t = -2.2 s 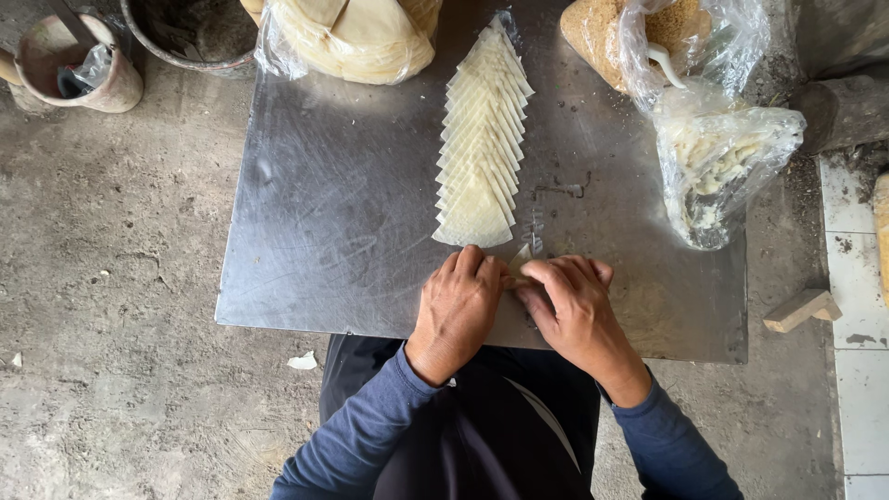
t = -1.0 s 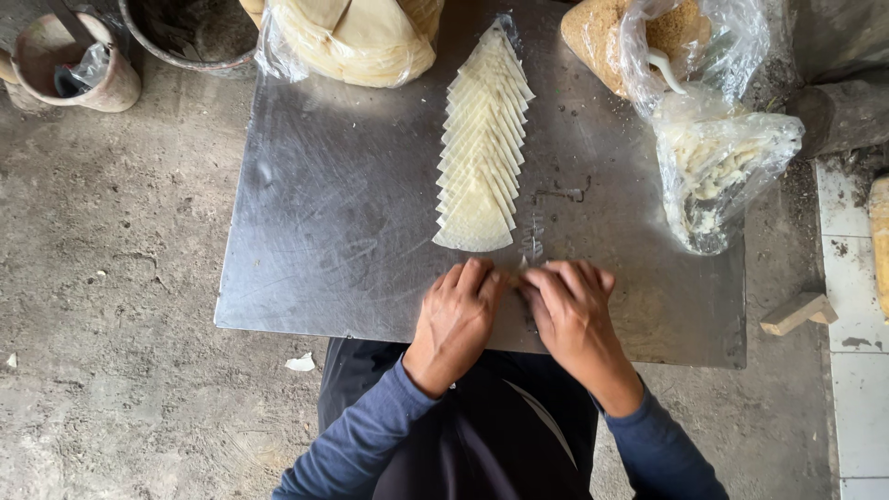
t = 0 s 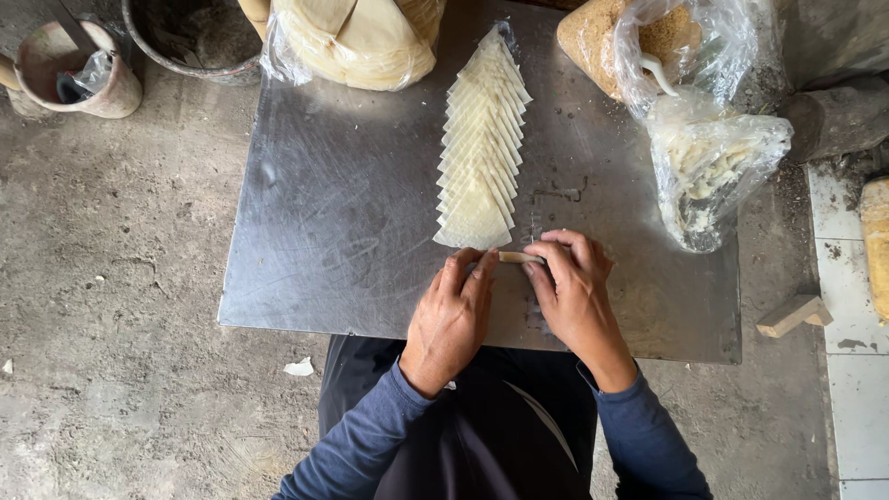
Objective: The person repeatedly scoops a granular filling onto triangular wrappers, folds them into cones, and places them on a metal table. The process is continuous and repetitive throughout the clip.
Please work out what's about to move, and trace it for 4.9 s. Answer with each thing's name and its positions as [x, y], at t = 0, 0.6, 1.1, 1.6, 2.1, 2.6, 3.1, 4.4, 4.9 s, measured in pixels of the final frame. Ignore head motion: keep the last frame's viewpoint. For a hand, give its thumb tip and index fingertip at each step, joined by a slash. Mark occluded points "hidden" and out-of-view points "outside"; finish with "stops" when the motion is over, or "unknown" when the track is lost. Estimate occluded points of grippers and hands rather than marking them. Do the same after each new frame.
triangular pastry wrapper: [514, 257] [493, 410] hidden hidden hidden hidden hidden hidden hidden
triangular pastry wrapper: [474, 224] [474, 224] [474, 224] [474, 224] [461, 206] [516, 181] [539, 194] [504, 273] [501, 271]
left hand: [490, 283]/[491, 247] [472, 308]/[476, 287] [465, 301]/[470, 280] [434, 278]/[427, 252] [434, 245]/[430, 239] [463, 206]/[462, 192] [479, 216]/[481, 212] [482, 284]/[480, 268] [485, 284]/[479, 270]
right hand: [527, 266]/[530, 248] [508, 416]/[503, 404] [522, 321]/[512, 324] [558, 411]/[547, 397] [462, 271]/[471, 244] [540, 181]/[530, 175] [550, 208]/[548, 194] [665, 110]/[670, 91] [676, 94]/[676, 88]

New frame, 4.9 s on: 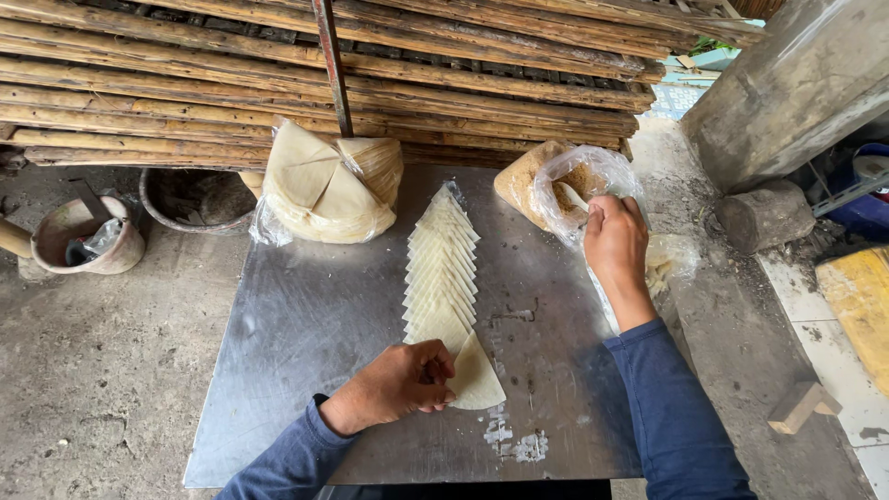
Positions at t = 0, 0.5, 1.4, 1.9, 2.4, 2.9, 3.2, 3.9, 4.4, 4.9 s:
triangular pastry wrapper: [475, 378] [474, 380] [476, 383] [461, 386] stops
white plastic spoon: [575, 199] [581, 200] [600, 204] [533, 347] [484, 385] [477, 392] [490, 395] [489, 410] [496, 401] [508, 386]
left hand: [453, 395]/[447, 381] [452, 396]/[446, 382] [451, 398]/[445, 382] [433, 398]/[428, 381] [428, 401]/[426, 385] [429, 398]/[425, 390] stops
right hand: [595, 210]/[594, 205] [601, 210]/[599, 205] [630, 220]/[626, 210] [571, 360]/[563, 349] [530, 400]/[521, 387] [521, 413]/[510, 401] [547, 407]/[538, 402] [542, 423]/[532, 418] [553, 412]/[543, 408] [564, 407]/[566, 397]

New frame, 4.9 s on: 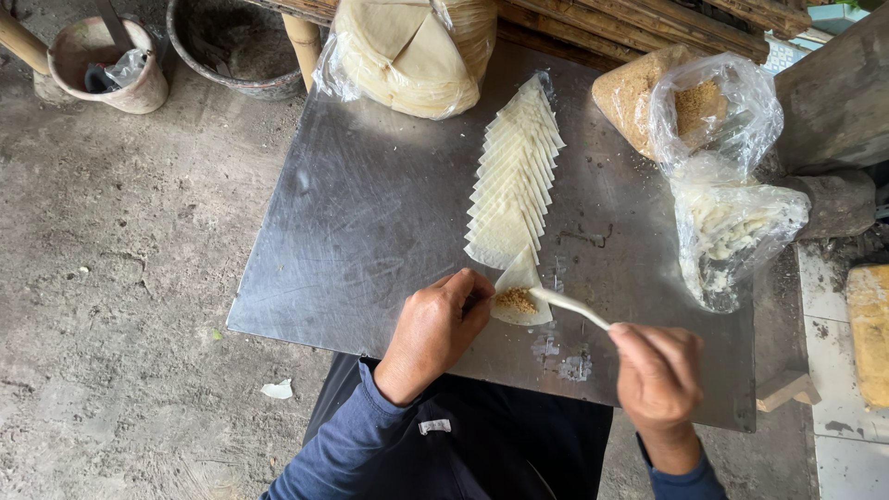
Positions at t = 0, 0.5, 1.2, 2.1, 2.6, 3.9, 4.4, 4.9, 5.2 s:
white plastic spoon: [571, 304] [725, 113] [704, 139] stops
left hand: [487, 304]/[485, 294] [488, 304]/[485, 291] [503, 308]/[501, 296] [504, 309]/[505, 296] [508, 310]/[509, 297] [518, 312]/[517, 291] [502, 331]/[522, 311] [515, 306]/[515, 297] [514, 313]/[512, 303]
right hand: [614, 338]/[620, 329] [758, 156]/[749, 136] [550, 317]/[547, 303] [548, 312]/[541, 296] [529, 313]/[532, 299] [523, 322]/[528, 299] [539, 328]/[535, 317] [534, 316]/[537, 305] [525, 329]/[525, 318]

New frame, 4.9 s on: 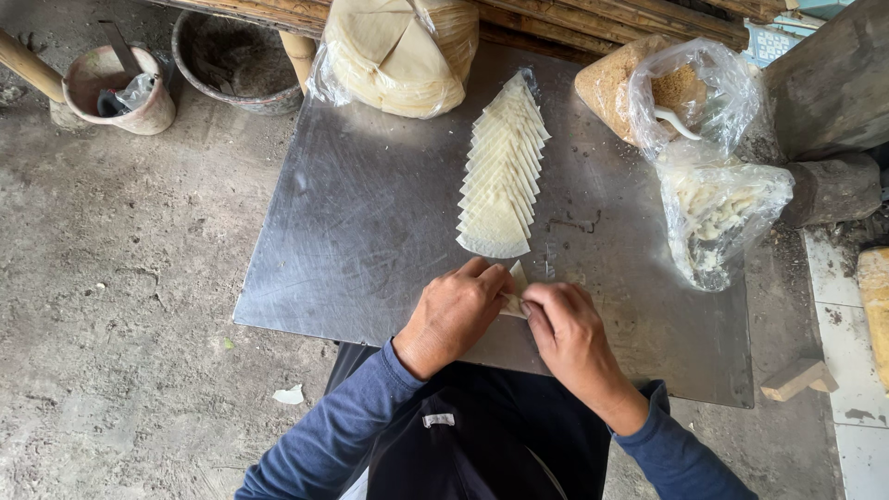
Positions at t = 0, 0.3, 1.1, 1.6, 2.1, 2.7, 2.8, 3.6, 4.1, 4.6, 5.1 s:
triangular pastry wrapper: [514, 294] [513, 291] [515, 286] [513, 284] [510, 279] [515, 274] [517, 273] [508, 287] [518, 293] [495, 386] hidden
left hand: [504, 295]/[503, 286] [503, 301]/[500, 292] [506, 301]/[497, 290] [505, 292]/[496, 281] [505, 286]/[495, 276] [501, 279]/[498, 262] [496, 278]/[500, 259] [482, 300]/[489, 278] [505, 299]/[501, 273] [475, 270]/[472, 248] [464, 245]/[454, 234]
right hand: [524, 304]/[525, 293] [515, 318]/[515, 306] [518, 309]/[519, 292] [514, 301]/[515, 287] [516, 293]/[516, 279] [529, 285]/[524, 266] [526, 288]/[522, 272] [509, 311]/[517, 265] [524, 303]/[527, 286] [508, 396]/[506, 383] [496, 451]/[480, 425]

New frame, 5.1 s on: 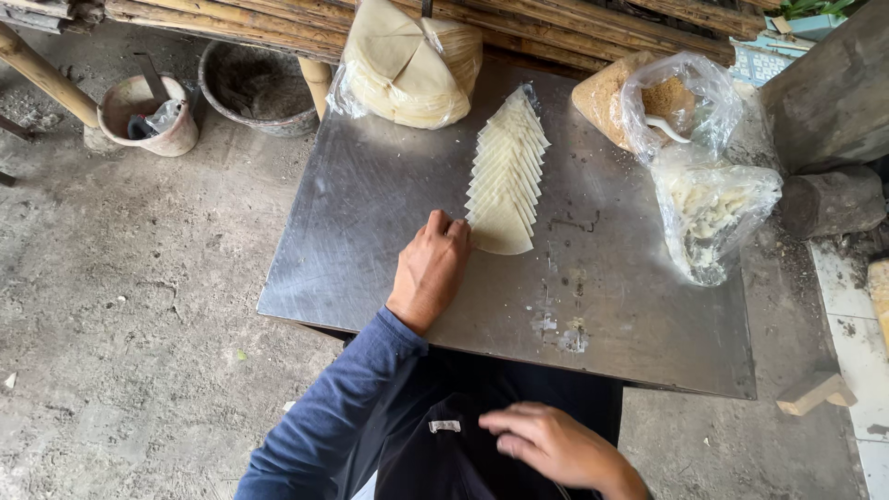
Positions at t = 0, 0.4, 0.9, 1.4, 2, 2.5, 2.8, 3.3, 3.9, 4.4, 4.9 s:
triangular pastry wrapper: [500, 231] [498, 228] [534, 199] [523, 265] [519, 290] stops
white plastic spoon: [665, 128] [665, 128] [665, 128] [665, 128] [665, 128] [661, 107] [655, 113] [689, 114] [565, 284] [539, 294] [568, 285]
left hand: [469, 242]/[459, 232] [478, 227]/[465, 225] [485, 218]/[480, 214] [493, 262]/[489, 251] [496, 288]/[488, 267] [496, 288]/[493, 268] [498, 287]/[494, 268] [499, 289]/[489, 269] [491, 290]/[484, 276] [488, 291]/[484, 274] [488, 291]/[489, 280]
right hand: [502, 442]/[486, 417] [498, 277]/[506, 251] [550, 194]/[548, 194] [522, 293]/[516, 277] [653, 195]/[666, 168] [680, 121]/[682, 112] [674, 118]/[672, 114] [728, 129]/[717, 121] [609, 297]/[599, 287] [584, 322]/[577, 314] [619, 321]/[618, 312]

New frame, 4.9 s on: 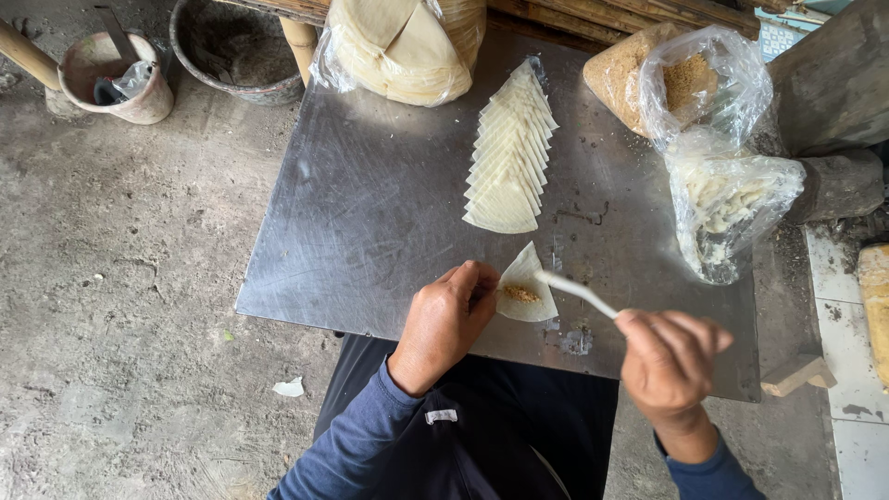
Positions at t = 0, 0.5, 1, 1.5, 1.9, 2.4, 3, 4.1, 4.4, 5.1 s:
triangular pastry wrapper: [525, 290] [524, 292] [525, 289] [523, 288] [523, 282] [523, 277] [524, 274] [526, 268] [529, 262] [528, 257]
white plastic spoon: [578, 290] [692, 103] [673, 109] stops
left hand: [491, 294]/[491, 282] [493, 289]/[498, 280] [500, 299]/[503, 281] [505, 303]/[506, 281] [511, 301]/[506, 286] [508, 311]/[513, 293] [518, 311]/[517, 291] [514, 280]/[513, 271] [518, 293]/[519, 278] [517, 275]/[510, 269]
right hand: [627, 325]/[627, 316] [713, 140]/[702, 113] [555, 329]/[550, 312] [550, 309]/[547, 295] [537, 312]/[539, 293] [528, 330]/[527, 307] [531, 313]/[530, 297] [539, 296]/[527, 282] [534, 290]/[534, 278] [530, 286]/[531, 273]

